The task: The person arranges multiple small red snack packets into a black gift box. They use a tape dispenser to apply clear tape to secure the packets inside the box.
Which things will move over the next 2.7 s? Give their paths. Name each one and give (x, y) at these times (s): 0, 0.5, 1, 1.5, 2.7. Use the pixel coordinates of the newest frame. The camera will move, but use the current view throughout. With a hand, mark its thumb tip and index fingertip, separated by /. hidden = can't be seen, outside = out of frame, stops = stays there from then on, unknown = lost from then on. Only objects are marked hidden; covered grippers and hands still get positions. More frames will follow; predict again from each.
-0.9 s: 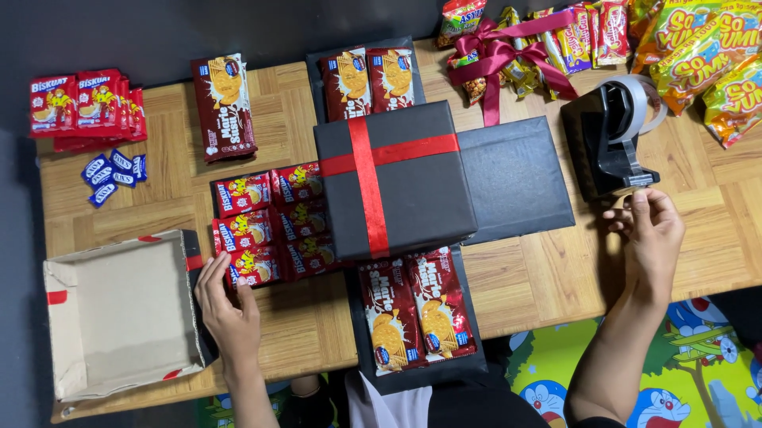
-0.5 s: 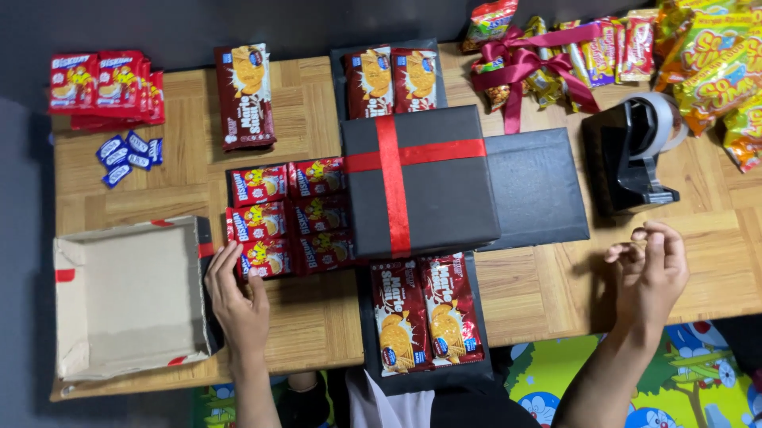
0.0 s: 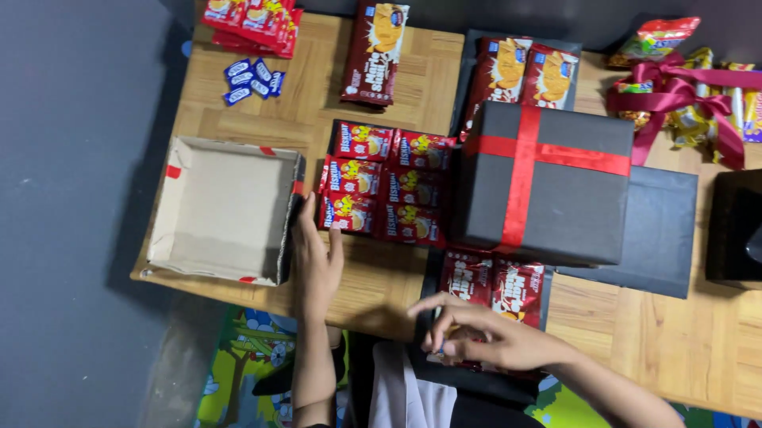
left hand: (335, 228)/(310, 196) (324, 224)/(315, 186) (329, 208)/(317, 194) (346, 211)/(319, 186) (355, 223)/(319, 192)
right hand: (447, 349)/(436, 351) (375, 259)/(364, 258) (380, 254)/(369, 249) (381, 245)/(380, 232) (387, 250)/(388, 238)

